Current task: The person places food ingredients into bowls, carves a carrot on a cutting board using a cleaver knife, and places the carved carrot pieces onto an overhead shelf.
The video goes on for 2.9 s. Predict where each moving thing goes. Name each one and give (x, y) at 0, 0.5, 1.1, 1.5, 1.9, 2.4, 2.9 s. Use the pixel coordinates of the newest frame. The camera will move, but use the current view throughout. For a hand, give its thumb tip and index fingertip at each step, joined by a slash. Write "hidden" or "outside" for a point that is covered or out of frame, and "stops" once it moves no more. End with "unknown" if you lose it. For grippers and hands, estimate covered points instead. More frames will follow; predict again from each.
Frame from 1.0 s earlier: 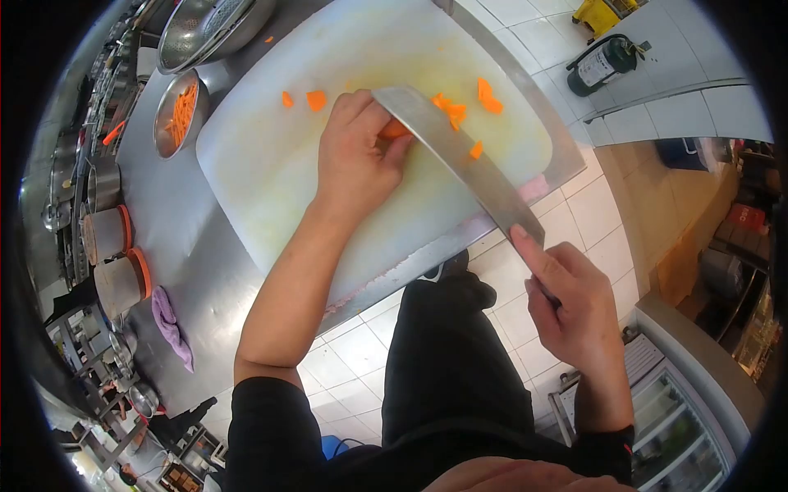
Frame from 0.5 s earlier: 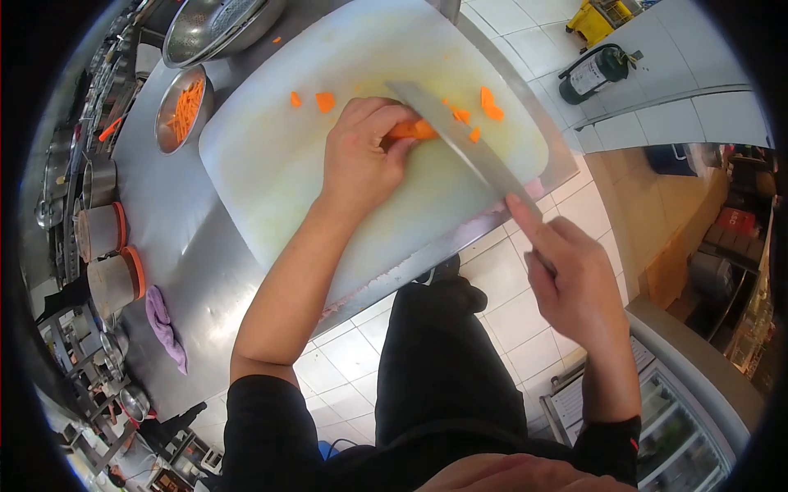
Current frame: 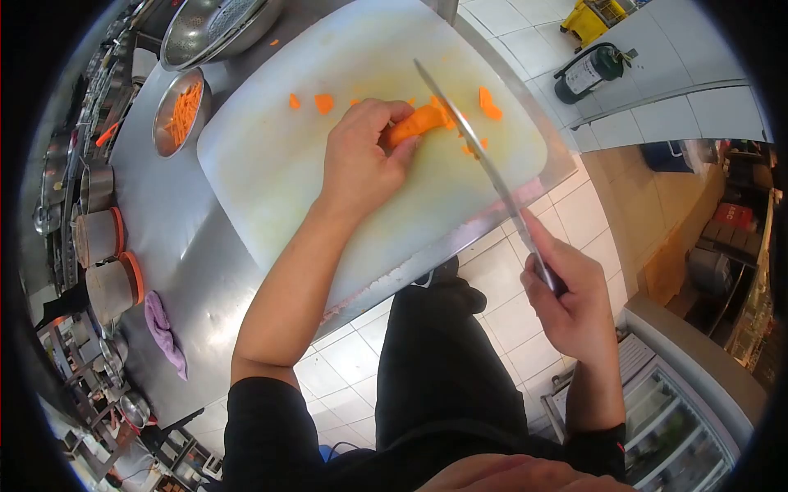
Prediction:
steel cleaver knife: (490, 166) (469, 170) (476, 163) (464, 164) (481, 180) (473, 176) (446, 206)
large carved carrot piece: (416, 123) (407, 127) (411, 122) (412, 121) (410, 108) (362, 78) (378, 82)
left hand: (413, 140)/(406, 115) (410, 139)/(404, 116) (412, 134)/(408, 108) (415, 137)/(406, 113) (403, 121)/(395, 109) (353, 95)/(354, 62) (383, 120)/(353, 67)
right hand: (535, 278)/(523, 211) (527, 282)/(504, 220) (515, 281)/(511, 211) (500, 269)/(491, 201) (507, 256)/(500, 188) (504, 261)/(497, 190) (471, 286)/(473, 192)

